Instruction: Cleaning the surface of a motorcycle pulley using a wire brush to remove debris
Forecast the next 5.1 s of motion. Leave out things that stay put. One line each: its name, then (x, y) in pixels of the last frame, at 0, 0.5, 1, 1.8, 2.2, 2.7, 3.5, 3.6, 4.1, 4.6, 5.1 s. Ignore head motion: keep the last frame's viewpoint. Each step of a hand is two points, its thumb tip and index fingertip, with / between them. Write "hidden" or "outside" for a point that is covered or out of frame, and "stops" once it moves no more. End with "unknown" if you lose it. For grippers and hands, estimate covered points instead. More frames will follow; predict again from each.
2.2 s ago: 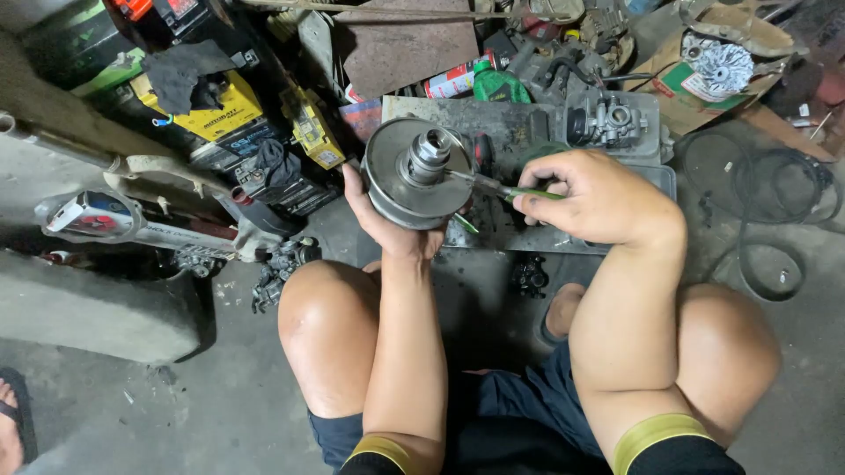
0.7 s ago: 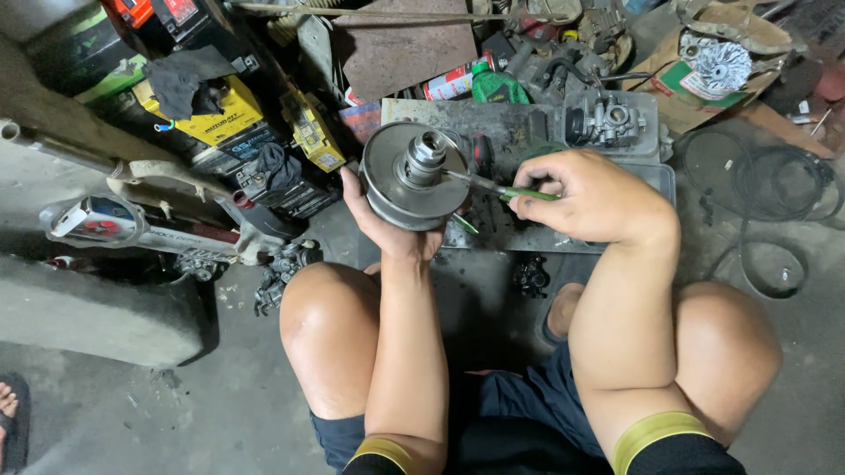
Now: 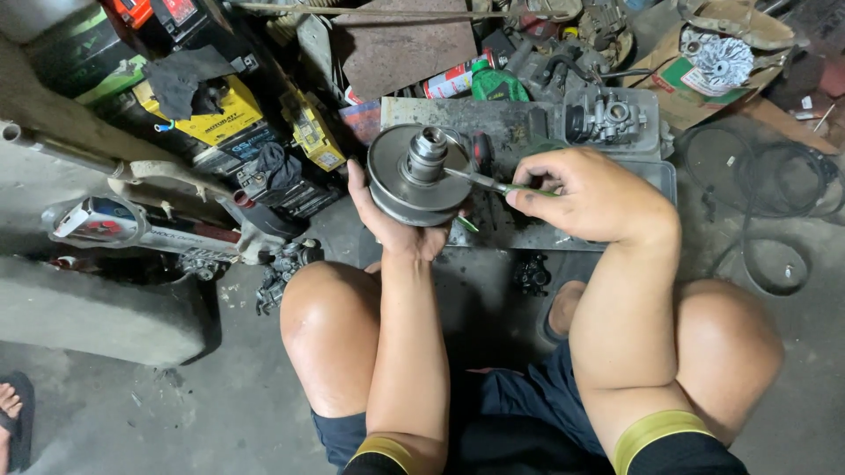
left hand: (348, 161)/(401, 145) (340, 161)/(401, 148) (341, 165)/(398, 146) (351, 162)/(419, 128) (343, 162)/(401, 145) (347, 163)/(401, 143) (347, 161)/(400, 147) (345, 160)/(403, 146) (346, 163)/(396, 144) (349, 160)/(402, 142) (343, 157)/(406, 143)

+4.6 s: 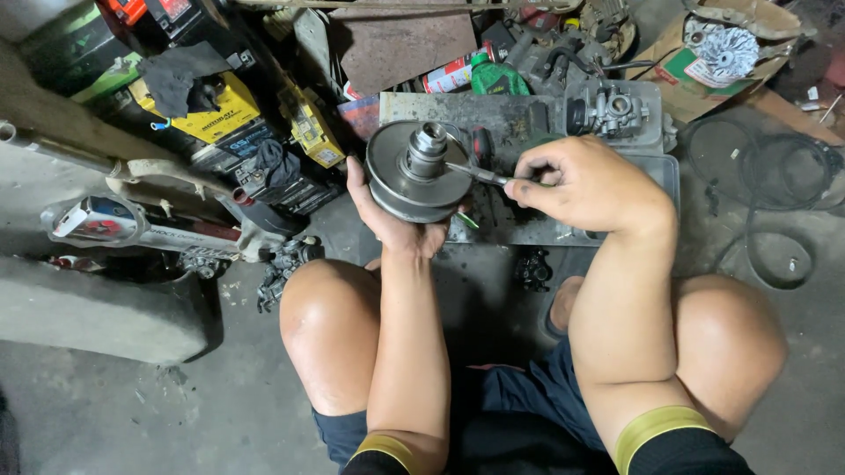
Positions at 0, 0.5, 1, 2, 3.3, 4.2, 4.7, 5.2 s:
steel pulley half with shaft: (416, 186) (416, 186) (417, 187) (417, 186) (418, 186) (413, 186) (389, 186) (391, 188)
steel pulley half with center hole: (420, 162) (420, 163) (421, 163) (421, 163) (422, 162) (415, 162) (389, 159) (391, 162)
green-handled pliers: (503, 179) (503, 180) (504, 179) (504, 179) (505, 179) (504, 179) (506, 159) (492, 196)
left hand: (347, 159)/(400, 141) (341, 157)/(403, 143) (337, 155)/(409, 145) (338, 153)/(411, 146) (345, 154)/(404, 142) (344, 158)/(400, 146) (321, 173)/(376, 142) (327, 178)/(369, 140)
right hand: (521, 191)/(517, 199) (519, 190)/(518, 199) (520, 190)/(520, 197) (524, 189)/(524, 193) (520, 190)/(522, 193) (524, 194)/(519, 199) (517, 171)/(520, 182) (473, 187)/(487, 192)

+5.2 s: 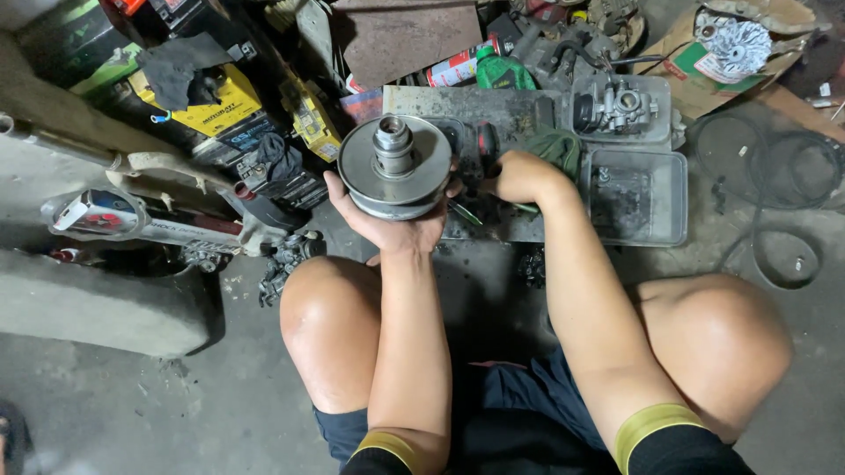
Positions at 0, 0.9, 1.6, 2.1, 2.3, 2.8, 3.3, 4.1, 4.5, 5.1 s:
steel pulley half with shaft: (395, 185) (395, 175) (396, 175) (395, 175) (394, 178) (393, 180) (393, 177) (375, 195) (379, 196) (389, 193)
steel pulley half with center hole: (395, 158) (402, 152) (414, 161) (413, 160) (413, 162) (411, 164) (412, 163) (371, 172) (378, 173) (388, 170)
green-handled pliers: (496, 193) (500, 186) (491, 197) (495, 195) (495, 195) (495, 195) (493, 195) (501, 193) (488, 215) (493, 204)
left hand: (330, 174)/(373, 136) (354, 169)/(377, 143) (372, 170)/(371, 123) (408, 194)/(349, 131) (412, 199)/(344, 136) (421, 202)/(344, 140) (411, 196)/(349, 133) (317, 203)/(359, 157) (323, 199)/(365, 157) (329, 189)/(373, 152)
right hand: (477, 184)/(492, 189) (531, 192)/(525, 212) (514, 191)/(515, 213) (520, 181)/(515, 205) (523, 181)/(517, 206) (512, 189)/(517, 219) (518, 184)/(517, 212) (500, 176)/(498, 185) (481, 192)/(490, 203) (512, 166)/(534, 157)

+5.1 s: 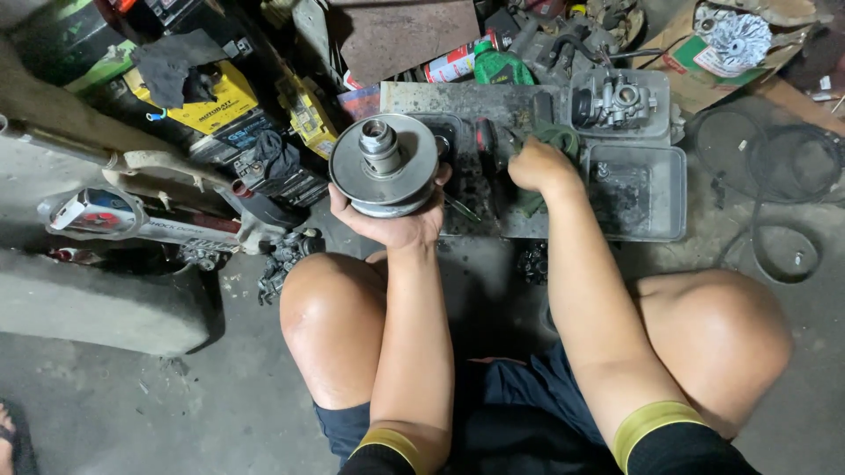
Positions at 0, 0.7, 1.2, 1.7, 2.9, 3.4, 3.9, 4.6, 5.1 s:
steel pulley half with shaft: (384, 182) (413, 173) (428, 160) (437, 159) (424, 168) (439, 163) (463, 173) (392, 167) (386, 181)
steel pulley half with center hole: (383, 158) (415, 157) (458, 159) (468, 155) (479, 162) (500, 159) (545, 141) (596, 147) (573, 141)
left hand: (323, 178)/(368, 140) (352, 170)/(380, 142) (443, 187)/(421, 101) (478, 202)/(429, 99) (405, 148)/(421, 130) (430, 152)/(434, 113) (502, 221)/(454, 114) (361, 217)/(365, 108) (316, 213)/(353, 105)
right hand: (511, 156)/(533, 146) (486, 149)/(487, 122) (469, 231)/(450, 97) (462, 226)/(446, 99) (480, 222)/(459, 120) (499, 220)/(489, 101) (570, 118)/(506, 121) (574, 163)/(525, 141) (580, 104)/(522, 66)

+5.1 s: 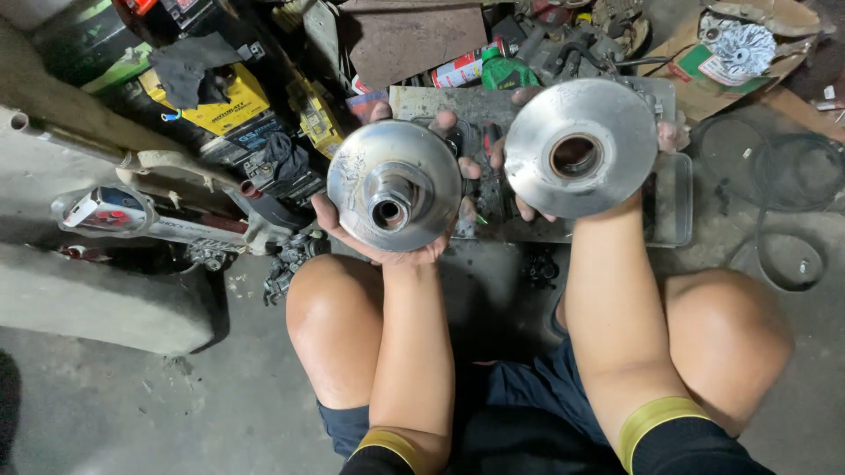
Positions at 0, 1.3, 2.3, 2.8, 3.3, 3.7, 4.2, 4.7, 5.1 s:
steel pulley half with shaft: (393, 186) (361, 183) (366, 183) (374, 185) (375, 179) (368, 175) (385, 171) (382, 182) (390, 184)
steel pulley half with center hole: (580, 149) (441, 138) (443, 143) (452, 142) stops
left hand: (324, 216)/(363, 112) (288, 198)/(339, 102) (298, 196)/(351, 105) (302, 201)/(337, 140) (301, 186)/(349, 101) (302, 187)/(348, 101) (318, 181)/(380, 112) (309, 192)/(371, 117) (314, 194)/(379, 116)
right hand: (586, 112)/(529, 74) (423, 168)/(442, 103) (432, 166)/(447, 113) (439, 142)/(443, 129) (450, 137)/(447, 120) (480, 121)/(491, 105) (474, 199)/(491, 184) (500, 196)/(497, 191) (510, 189)/(504, 184)

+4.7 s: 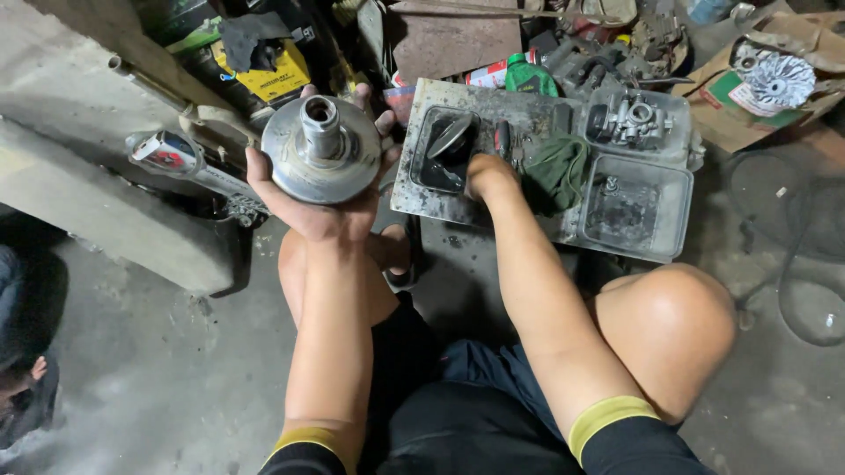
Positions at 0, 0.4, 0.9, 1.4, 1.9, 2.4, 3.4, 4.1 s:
steel pulley half with shaft: (321, 148) (324, 148) (328, 127) (314, 119) (345, 122) (358, 117) (365, 117) (362, 127)
small wire brush: (462, 179) (466, 172) (460, 175) (457, 160) (452, 124) (470, 133) (430, 117) (428, 112)
left hand: (251, 149)/(311, 86) (251, 149)/(313, 84) (263, 135)/(310, 68) (249, 128)/(294, 57) (282, 126)/(314, 80) (299, 98)/(339, 79) (377, 111)/(321, 89) (337, 121)/(328, 87)
right hand: (481, 191)/(480, 187) (494, 186)/(490, 182) (490, 185)/(488, 180) (472, 159)/(485, 159) (455, 119)/(482, 129) (476, 140)/(466, 143) (432, 129)/(429, 114) (436, 125)/(431, 113)

